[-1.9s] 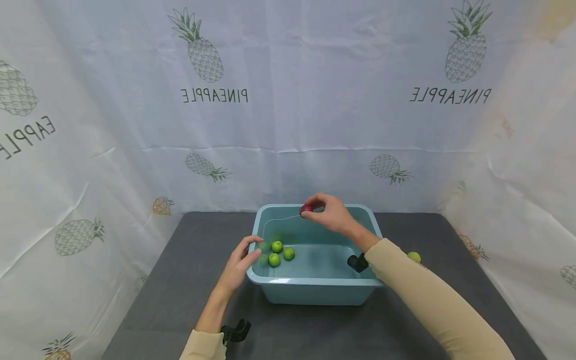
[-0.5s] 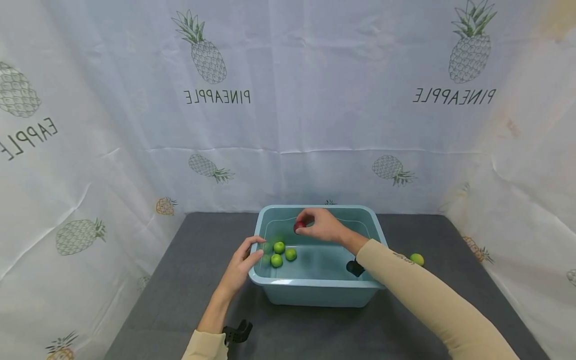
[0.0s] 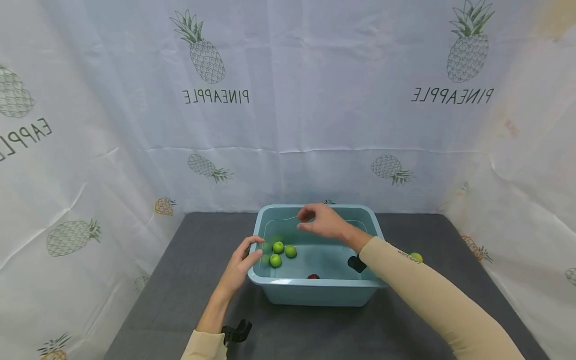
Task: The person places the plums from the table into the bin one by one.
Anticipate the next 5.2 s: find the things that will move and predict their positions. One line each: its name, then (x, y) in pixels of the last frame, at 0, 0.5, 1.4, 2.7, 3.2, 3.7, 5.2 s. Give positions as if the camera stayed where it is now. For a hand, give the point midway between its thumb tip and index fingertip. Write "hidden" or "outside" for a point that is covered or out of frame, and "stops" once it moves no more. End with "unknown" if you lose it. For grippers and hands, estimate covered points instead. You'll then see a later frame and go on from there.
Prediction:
right hand: (298, 225) (303, 221) (342, 207) (400, 228) (412, 237) (421, 246) (417, 259)

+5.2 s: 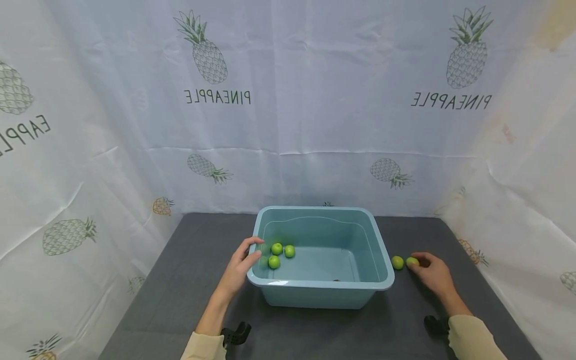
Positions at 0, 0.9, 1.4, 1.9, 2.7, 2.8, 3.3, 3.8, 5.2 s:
green plum: (412, 263) (411, 250) (410, 243) (406, 236) (400, 229) (399, 228) (390, 222) (374, 217) (327, 204)
right hand: (416, 262) (413, 251) (410, 243) (408, 236) (401, 229) (401, 228) (391, 223) (373, 217) (324, 206)

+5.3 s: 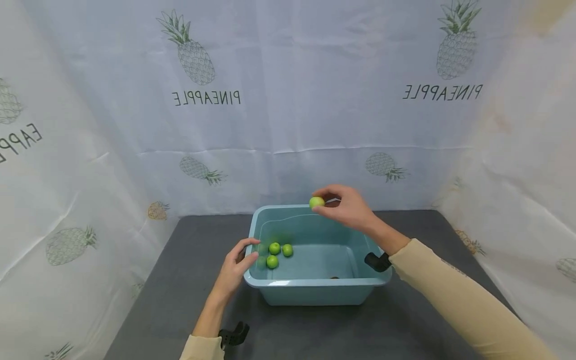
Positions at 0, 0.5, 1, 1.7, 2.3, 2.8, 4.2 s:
green plum: (317, 204) (305, 208) (299, 223) (292, 232) (305, 253) (318, 276) (318, 276)
right hand: (316, 204) (302, 209) (295, 225) (288, 233) (296, 223) (308, 209) (382, 208)

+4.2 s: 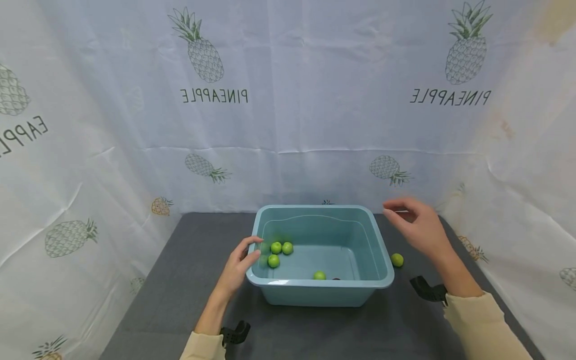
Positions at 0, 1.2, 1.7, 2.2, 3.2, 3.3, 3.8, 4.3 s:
green plum: (397, 260) (397, 260) (397, 260) (397, 259) (397, 249) (396, 247) (395, 237) (394, 230)
right hand: (388, 211) (405, 242) (401, 253) (401, 258) (399, 248) (399, 246) (398, 237) (398, 229)

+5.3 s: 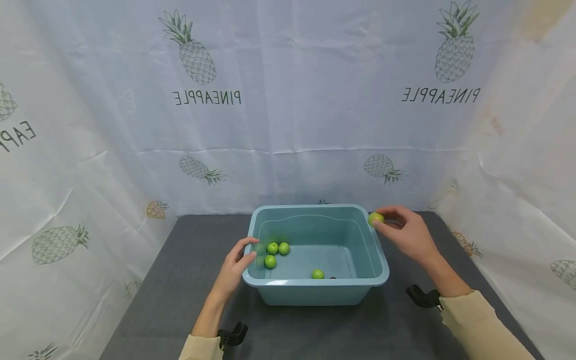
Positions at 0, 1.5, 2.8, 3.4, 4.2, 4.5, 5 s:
green plum: (376, 219) (323, 203) (294, 216) (289, 229) (289, 244) (289, 244) hidden
right hand: (378, 219) (323, 204) (292, 217) (285, 231) (286, 235) (288, 229) (298, 216)

